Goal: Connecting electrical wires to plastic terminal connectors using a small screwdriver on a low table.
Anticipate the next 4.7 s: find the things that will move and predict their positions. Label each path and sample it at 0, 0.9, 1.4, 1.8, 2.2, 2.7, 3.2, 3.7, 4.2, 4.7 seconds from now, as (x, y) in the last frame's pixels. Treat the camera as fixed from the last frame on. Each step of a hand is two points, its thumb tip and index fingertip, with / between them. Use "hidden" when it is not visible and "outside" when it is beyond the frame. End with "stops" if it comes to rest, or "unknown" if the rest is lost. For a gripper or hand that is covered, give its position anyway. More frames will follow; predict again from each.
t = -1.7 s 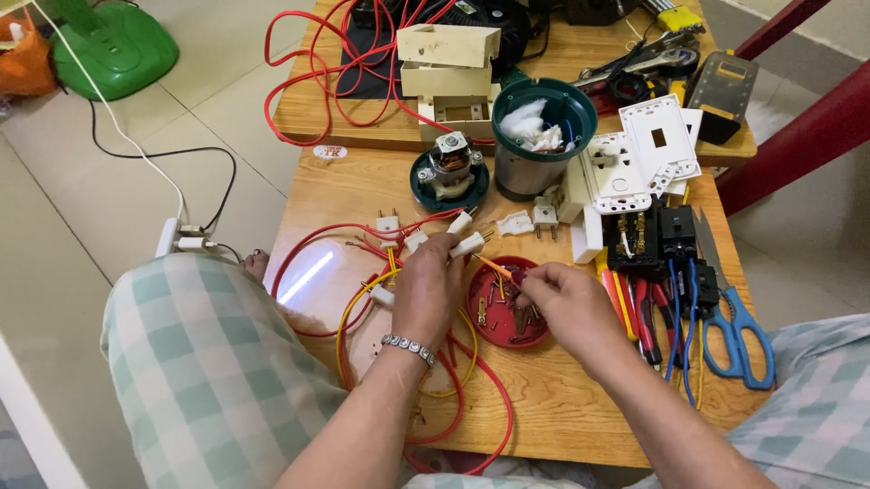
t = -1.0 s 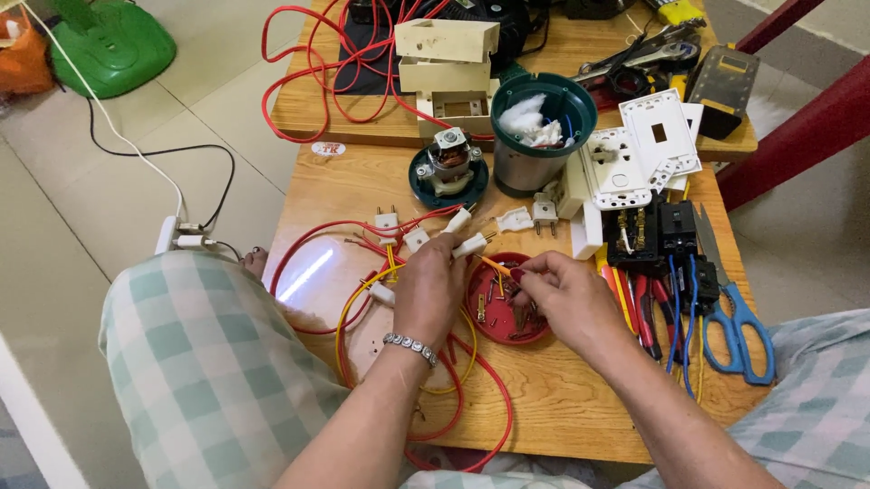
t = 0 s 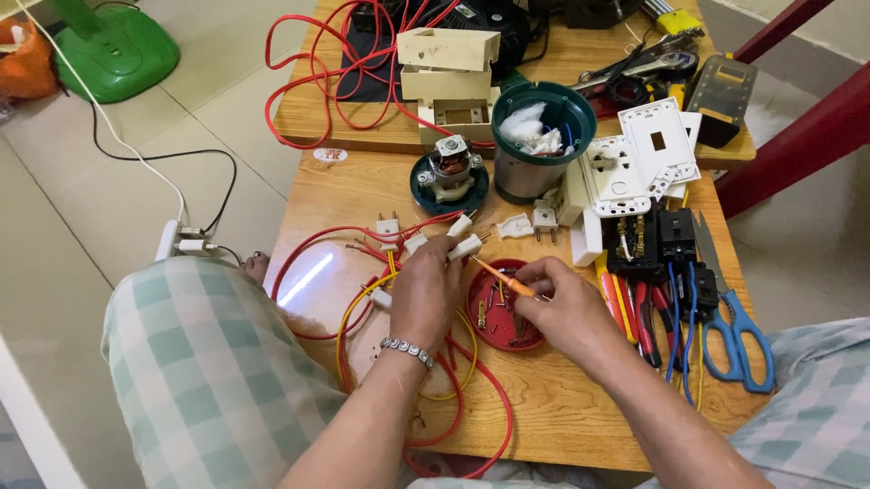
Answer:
small orange screwdriver: (513, 283) (511, 285) (503, 278) (499, 276) (495, 279) (505, 288) (509, 296) (516, 297) (497, 278) (492, 276)
right hand: (519, 308)/(518, 282) (528, 285)/(511, 277) (517, 294)/(504, 282) (518, 300)/(504, 286) (514, 297)/(494, 280) (513, 292)/(499, 276) (518, 295)/(504, 284) (524, 292)/(523, 304) (513, 300)/(492, 274) (515, 301)/(495, 282)

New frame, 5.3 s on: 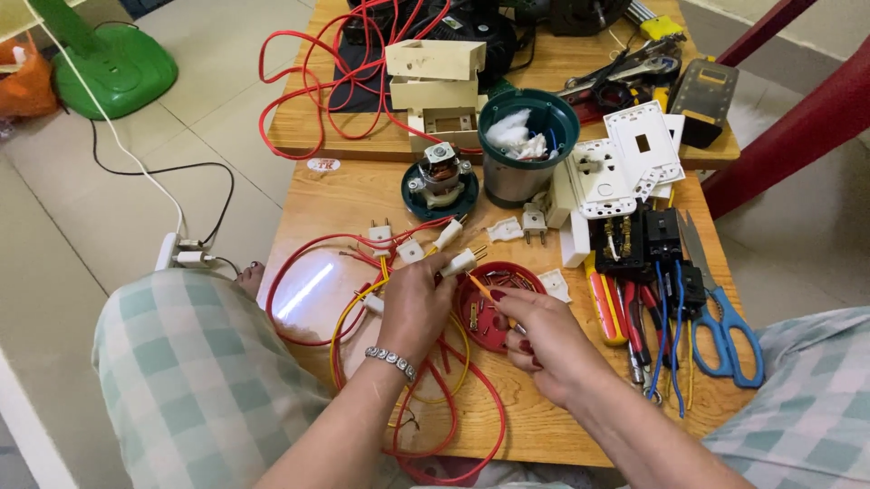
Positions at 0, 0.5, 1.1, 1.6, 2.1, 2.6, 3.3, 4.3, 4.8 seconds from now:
small orange screwdriver: (489, 295) (482, 285) (497, 298) (499, 297) (487, 281) (488, 270) (567, 243) (600, 224) (586, 239)
white two-pin plug on red cord: (461, 262) (461, 255) (460, 253) (463, 253) (467, 252) (449, 237) (521, 271) (564, 253) (569, 238)
red electrical cord: (495, 398) (495, 398) (495, 398) (495, 398) (495, 398) (491, 392) (487, 391) (481, 379) (486, 393)
left hand: (449, 281)/(449, 259) (448, 278)/(456, 255) (449, 274)/(456, 251) (451, 275)/(458, 249) (455, 274)/(463, 254) (451, 265)/(452, 239) (504, 300)/(501, 279) (499, 319)/(522, 306) (523, 352)/(548, 337)
right hand: (502, 304)/(490, 295) (502, 304)/(483, 290) (499, 294)/(487, 289) (506, 287)/(517, 301) (501, 303)/(489, 279) (506, 293)/(493, 263) (533, 251)/(540, 261) (587, 222)/(578, 262) (560, 243)/(558, 255)

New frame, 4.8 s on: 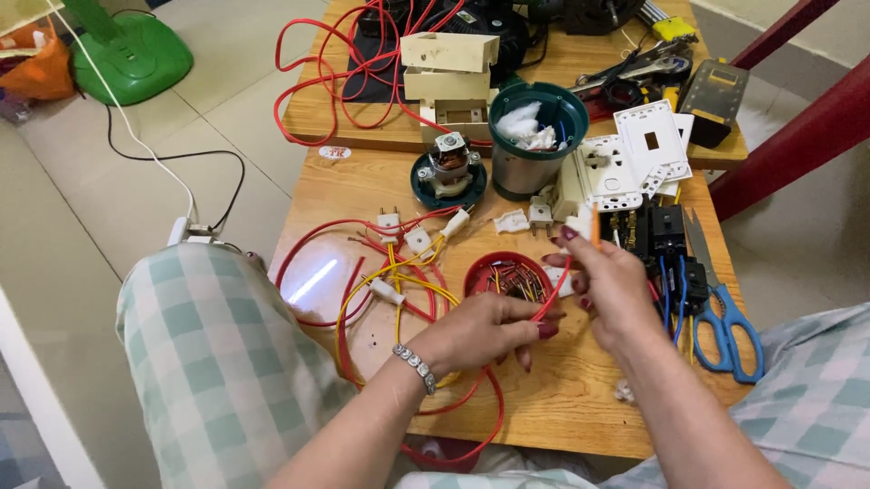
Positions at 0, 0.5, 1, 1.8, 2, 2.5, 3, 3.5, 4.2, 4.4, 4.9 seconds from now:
small orange screwdriver: (595, 228) (584, 226) (581, 226) (577, 231) (578, 234) (575, 237) (564, 242) (558, 247) (546, 252) stops
white two-pin plug on red cord: (579, 225) (542, 205) (470, 181) (401, 195) stops
left hand: (530, 334)/(555, 321) (483, 267)/(497, 254) (422, 226)/(431, 245) (419, 239)/(414, 233) (369, 228)/(366, 227) (405, 251)/(378, 261) (404, 255)/(398, 268) (429, 285)/(420, 266) (442, 285)/(428, 265) (442, 274)/(431, 253) (459, 272)/(441, 269)
right hand: (570, 232)/(567, 244) (565, 223)/(555, 241) (563, 235)/(553, 247) (558, 245)/(551, 251) (555, 249)/(552, 252) (553, 256)/(550, 252) (547, 263)/(539, 258) (540, 265)/(533, 261) (533, 273)/(523, 265) stops

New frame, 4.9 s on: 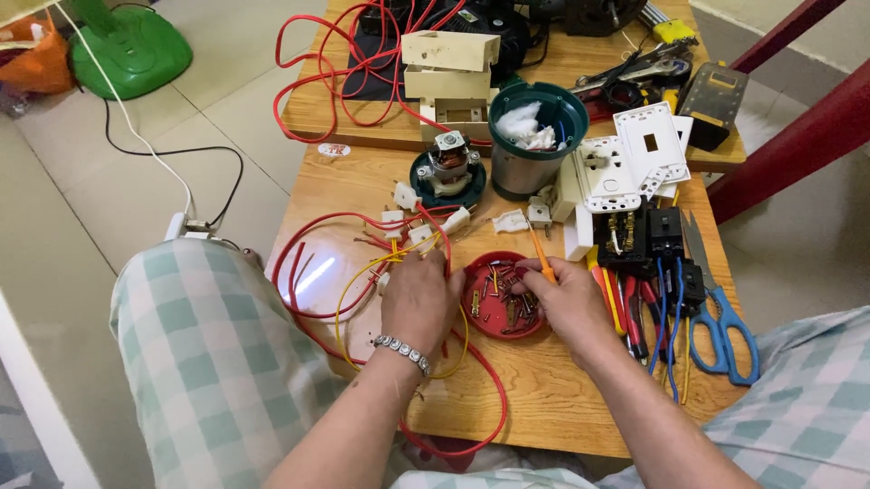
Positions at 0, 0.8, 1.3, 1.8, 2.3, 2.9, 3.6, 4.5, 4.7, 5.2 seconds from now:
small orange screwdriver: (544, 261) (541, 263) (542, 261) (543, 264) (544, 264) (544, 264) (538, 266) (512, 263) (518, 261) (522, 266)
red electrical cord: (496, 379) (495, 380) (495, 380) (495, 380) (495, 380) (495, 380) (495, 372) (472, 365) stops
yellow wire with white plug: (352, 281) (352, 282) (344, 295) (345, 294) (349, 292) (349, 286) (355, 284) (452, 280) (455, 276) (364, 288)
left hand: (459, 273)/(440, 269) (460, 274)/(443, 273) (443, 276)/(414, 273) (445, 279)/(417, 274) (439, 276)/(415, 271) (430, 263)/(425, 257) (443, 267)/(430, 245) (420, 250)/(421, 237) (433, 235)/(439, 231) (472, 234)/(470, 227)
right hand: (531, 281)/(520, 270) (526, 283)/(519, 274) (529, 281)/(519, 271) (531, 282)/(521, 275) (530, 285)/(522, 276) (530, 284)/(521, 275) (526, 283)/(517, 273) (500, 280)/(491, 273) (503, 276)/(497, 270) (505, 272)/(498, 272)

